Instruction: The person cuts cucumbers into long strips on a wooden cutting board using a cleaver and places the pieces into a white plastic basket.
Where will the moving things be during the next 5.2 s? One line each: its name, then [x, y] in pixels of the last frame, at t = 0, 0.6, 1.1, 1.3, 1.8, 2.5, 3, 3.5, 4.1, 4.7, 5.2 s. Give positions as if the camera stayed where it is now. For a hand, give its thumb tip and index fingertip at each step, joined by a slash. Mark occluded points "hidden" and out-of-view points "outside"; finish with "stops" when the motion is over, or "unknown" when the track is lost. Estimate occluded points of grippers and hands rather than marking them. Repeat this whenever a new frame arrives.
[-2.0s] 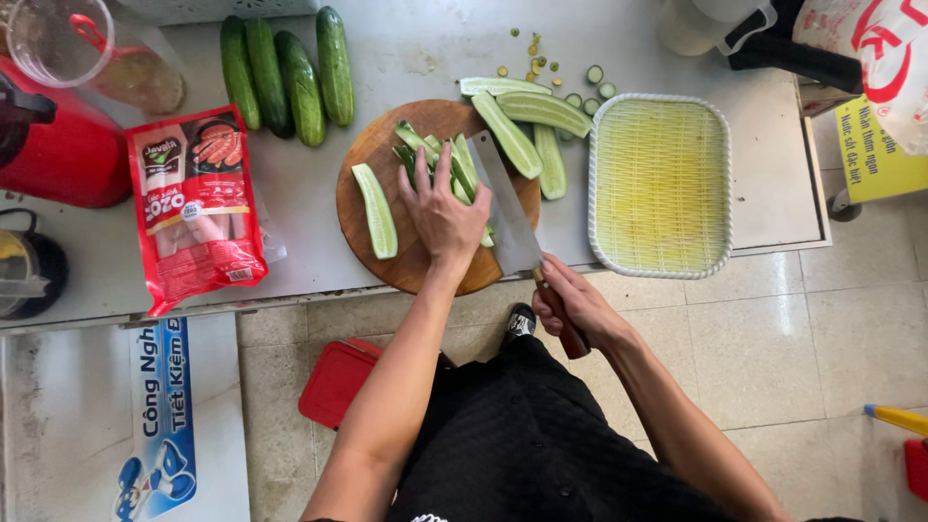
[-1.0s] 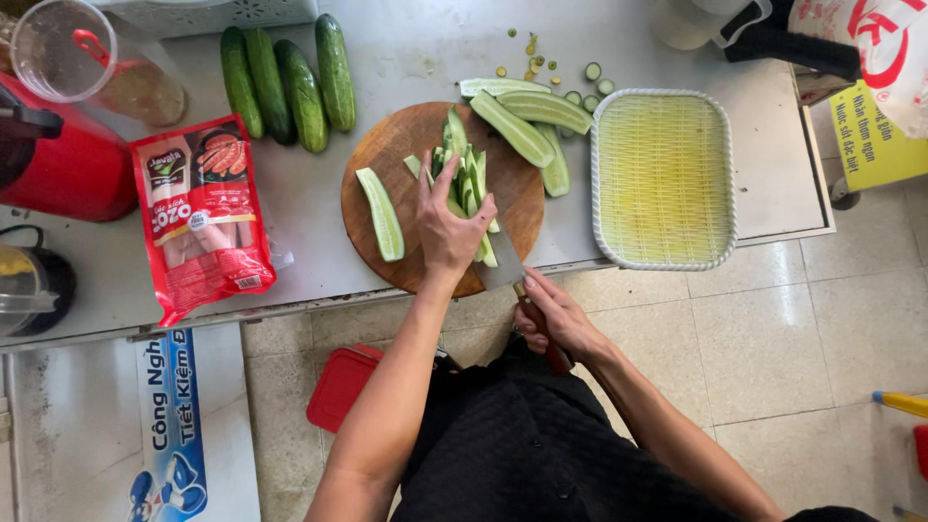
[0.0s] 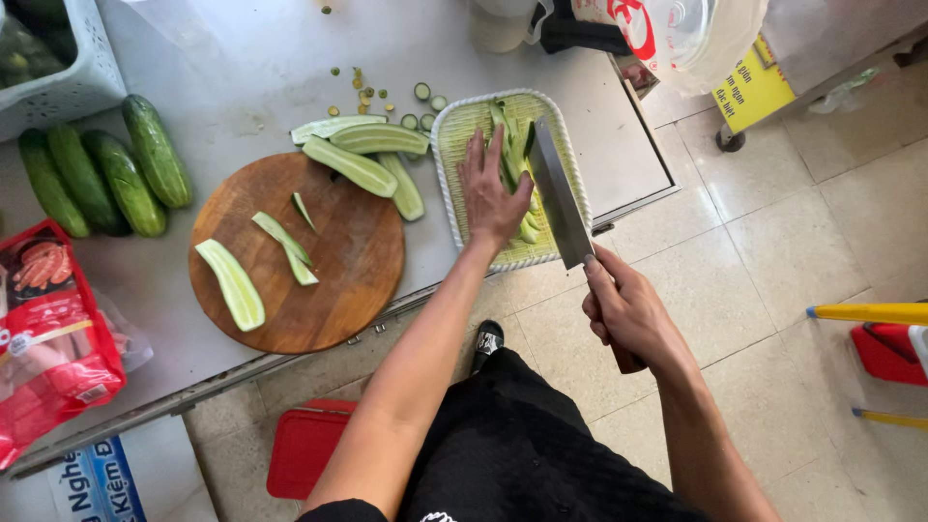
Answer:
cleaver with wooden handle: [566, 218] [597, 211] [503, 218] [408, 245] [326, 321] [339, 274] [328, 285] [331, 282] [333, 286] stops
bunch of cucumber strips: [516, 171] [533, 186] [499, 180] stops
long cucumber slice: [231, 284] [231, 284] [231, 284] [211, 293] [235, 288] [310, 285] [322, 283] stops
left hand: [530, 174]/[496, 124] [537, 171]/[516, 132] [328, 211]/[308, 205] [265, 240]/[218, 234] [258, 277]/[206, 251] [328, 283]/[315, 263] [335, 280]/[318, 262] [333, 286]/[316, 258] stops
right hand: [591, 264]/[580, 244] [642, 248]/[612, 247] [540, 275]/[522, 247] [447, 300]/[436, 267] [369, 366]/[358, 338] [365, 324]/[367, 286] [369, 330]/[373, 309] [368, 325]/[369, 304] [379, 332]/[380, 311] [383, 321]/[389, 303] [378, 323]/[382, 311]

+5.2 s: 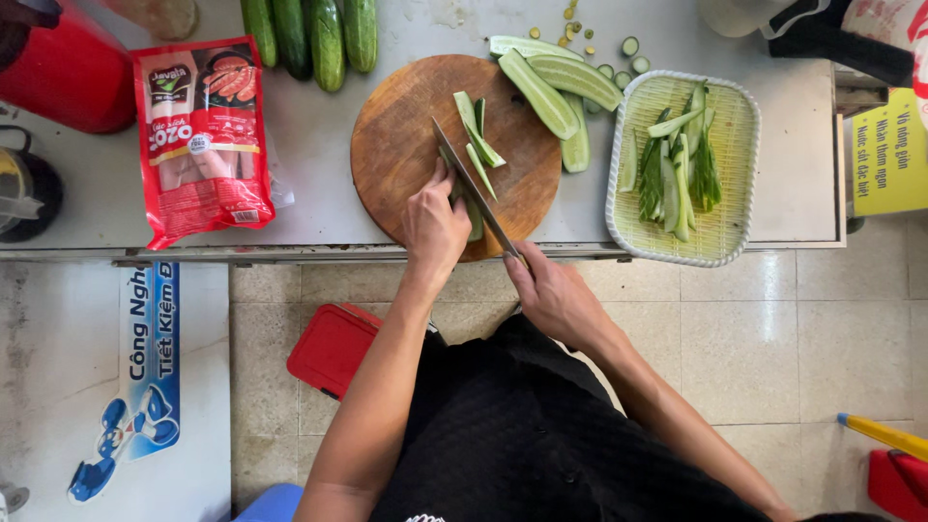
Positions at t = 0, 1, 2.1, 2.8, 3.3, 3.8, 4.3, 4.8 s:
cleaver with wooden handle: [481, 203] [479, 200] [490, 199] [481, 200] [502, 200] [482, 202] stops
right hand: [508, 259]/[507, 248] [508, 260]/[508, 254] [521, 258]/[521, 244] [508, 257]/[508, 249] [528, 258]/[530, 248] [510, 259]/[512, 250] [506, 253]/[507, 238] [514, 259]/[517, 248]

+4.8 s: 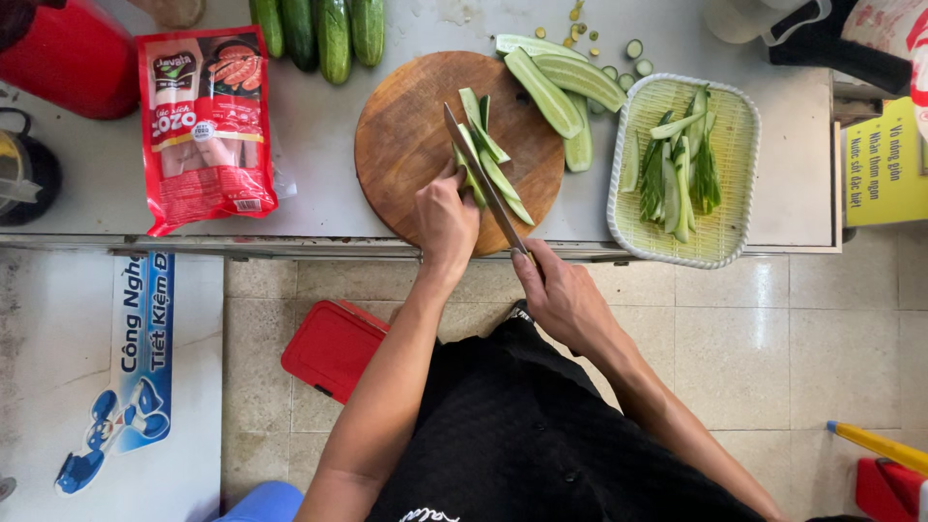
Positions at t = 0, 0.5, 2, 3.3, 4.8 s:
cleaver with wooden handle: [492, 197] [489, 201] [486, 204] [491, 223] [515, 201]
long cucumber slice: [544, 91] [544, 91] [544, 91] [544, 91] [456, 118]
left hand: [472, 183]/[473, 165] [471, 184]/[471, 163] [472, 185]/[467, 165] [464, 191]/[462, 175] [457, 151]/[479, 120]
right hand: [519, 257]/[521, 248] [512, 256]/[513, 250] [514, 264]/[513, 252] [518, 283]/[516, 269] [538, 237]/[539, 255]

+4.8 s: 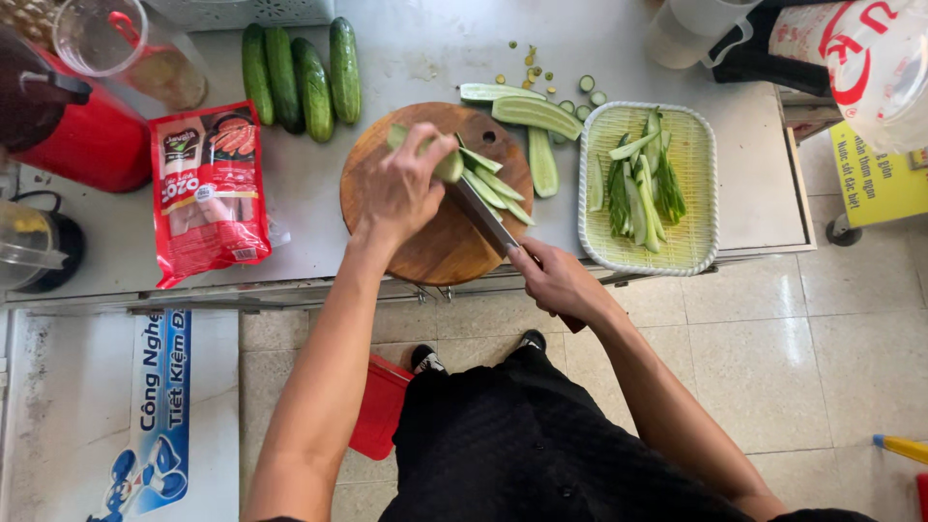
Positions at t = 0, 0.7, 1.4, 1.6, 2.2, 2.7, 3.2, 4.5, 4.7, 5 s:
cleaver with wooden handle: [487, 220] [475, 213] [475, 221] [465, 204] [468, 211] [464, 209] [472, 223] [483, 221] [466, 215] [473, 226]
long cucumber slice: [428, 154] [448, 211] [453, 216] [453, 212] [452, 213] stops
left hand: [432, 183]/[448, 153] [445, 214]/[435, 187] [453, 214]/[443, 183] [451, 214]/[442, 181] [450, 213]/[443, 186] [451, 207]/[448, 182] [447, 216]/[445, 188] stops
right hand: [511, 250]/[516, 268] [501, 264]/[505, 255] [507, 276]/[509, 272] [489, 250]/[492, 248] [492, 259]/[495, 262] [490, 256]/[496, 253] [503, 271]/[504, 265] [511, 267]/[513, 260] [500, 265]/[503, 262] [509, 278]/[513, 274]

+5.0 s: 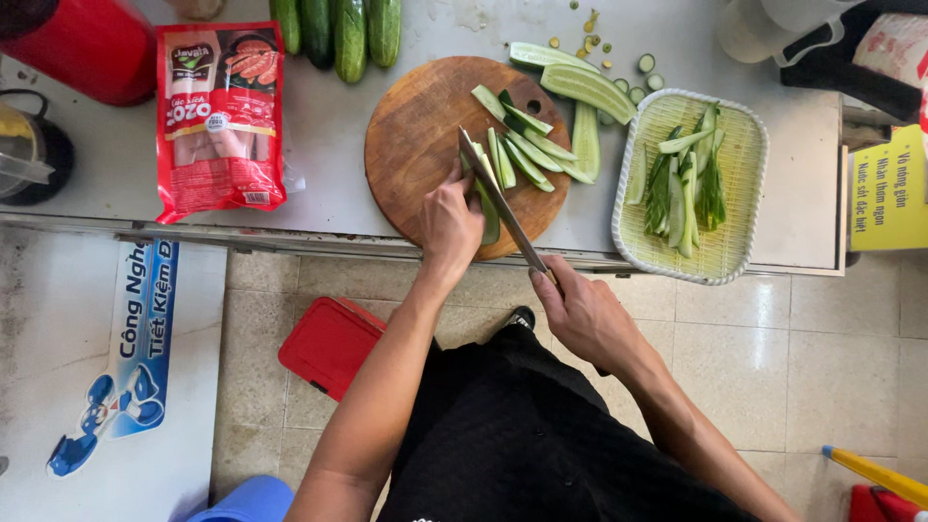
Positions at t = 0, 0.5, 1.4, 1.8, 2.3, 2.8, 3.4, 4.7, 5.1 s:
cleaver with wooden handle: [505, 213] [490, 192] [501, 213] [497, 209] [498, 207] [490, 200] [494, 204] [493, 204] [495, 192]
long cucumber slice: [484, 202] [476, 192] [477, 197] [474, 196] [476, 195] [476, 197] [477, 196] [477, 193] [470, 186]
right hand: [536, 277]/[539, 270] [513, 246]/[513, 236] [533, 274]/[535, 274] [523, 267]/[523, 260] [524, 262]/[526, 263] [516, 259]/[516, 251] [523, 262]/[526, 260] [516, 265]/[520, 261] [518, 248]/[523, 242]

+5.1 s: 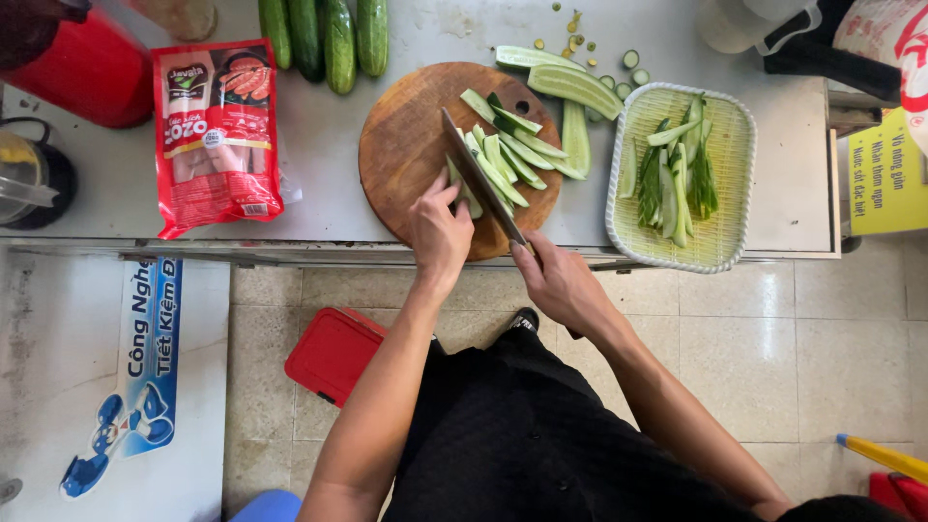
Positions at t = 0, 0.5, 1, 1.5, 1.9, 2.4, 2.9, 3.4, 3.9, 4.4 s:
cleaver with wooden handle: [489, 193] [481, 203] [489, 207] [488, 217] [492, 212] [480, 214] [488, 210] [479, 212] [487, 226] [493, 212]
right hand: [514, 247]/[518, 241] [510, 262]/[514, 258] [513, 262]/[516, 252] [517, 278]/[518, 267] [518, 271]/[519, 261] [509, 277]/[509, 260] [514, 269]/[516, 256] [508, 268]/[510, 253] [516, 285]/[518, 271] [523, 268]/[523, 259]

